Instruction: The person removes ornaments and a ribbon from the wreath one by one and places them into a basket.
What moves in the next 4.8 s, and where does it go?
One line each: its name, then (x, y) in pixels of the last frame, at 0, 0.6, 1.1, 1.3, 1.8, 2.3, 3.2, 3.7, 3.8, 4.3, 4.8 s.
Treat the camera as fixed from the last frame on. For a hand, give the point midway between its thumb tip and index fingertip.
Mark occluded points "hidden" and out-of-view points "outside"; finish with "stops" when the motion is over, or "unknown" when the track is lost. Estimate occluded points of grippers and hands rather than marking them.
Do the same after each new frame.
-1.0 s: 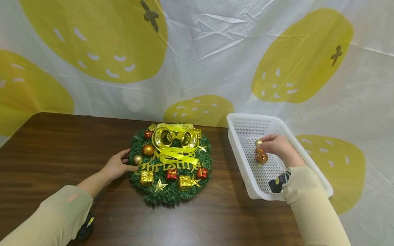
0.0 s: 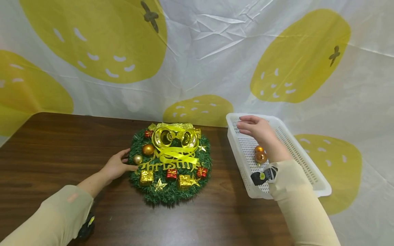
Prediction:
right hand: (238, 122) (214, 117) (194, 120) (188, 120) (176, 124) (165, 130) (154, 139) (153, 143) (152, 144) (151, 147) (149, 149)

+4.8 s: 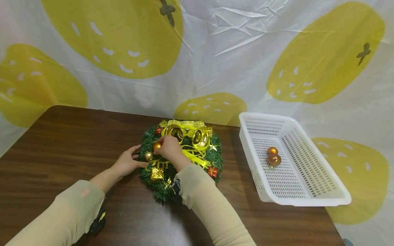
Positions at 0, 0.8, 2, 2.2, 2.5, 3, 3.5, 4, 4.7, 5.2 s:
orange ball ornament: (157, 146) (160, 140) (177, 126) (183, 123) (193, 120) (214, 117) (230, 119) (252, 117) (274, 126) (275, 139)
right hand: (160, 145) (163, 138) (179, 125) (185, 124) (195, 121) (215, 117) (231, 118) (251, 117) (270, 125) (272, 138)

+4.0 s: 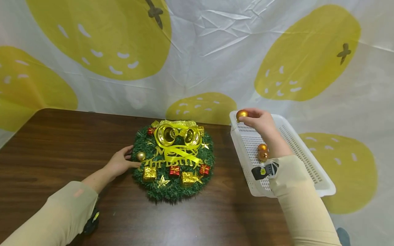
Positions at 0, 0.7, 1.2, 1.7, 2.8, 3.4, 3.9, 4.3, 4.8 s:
orange ball ornament: (242, 115) (263, 123) (265, 136) hidden hidden hidden hidden hidden hidden
right hand: (240, 115) (259, 123) (262, 135) unknown

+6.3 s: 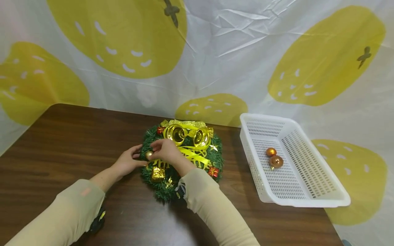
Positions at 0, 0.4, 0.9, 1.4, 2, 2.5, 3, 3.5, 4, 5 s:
small matte gold ball ornament: (150, 156) (149, 156) (149, 154) (150, 145) (160, 138) (178, 132) (195, 128) (211, 125) (230, 124) (265, 130)
right hand: (154, 150) (152, 153) (153, 152) (153, 143) (162, 137) (179, 131) (196, 127) (212, 124) (229, 123) (262, 129)

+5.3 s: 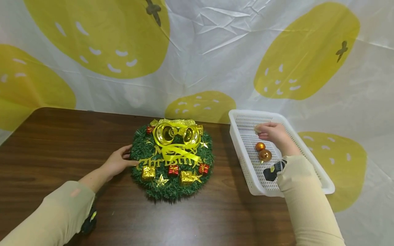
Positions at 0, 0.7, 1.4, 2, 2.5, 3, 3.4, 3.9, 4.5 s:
small matte gold ball ornament: (258, 128) (260, 137) (251, 150) stops
right hand: (255, 128) (258, 136) (257, 132) (243, 120) (230, 120) (218, 125) (210, 129) (204, 134) (202, 138)

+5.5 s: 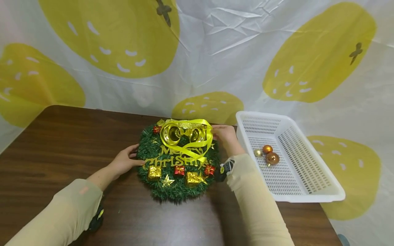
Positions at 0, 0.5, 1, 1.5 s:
yellow satin ribbon: (196, 142) (203, 123) (207, 113) (214, 115)
right hand: (212, 129) (216, 122) (223, 112) (237, 109)

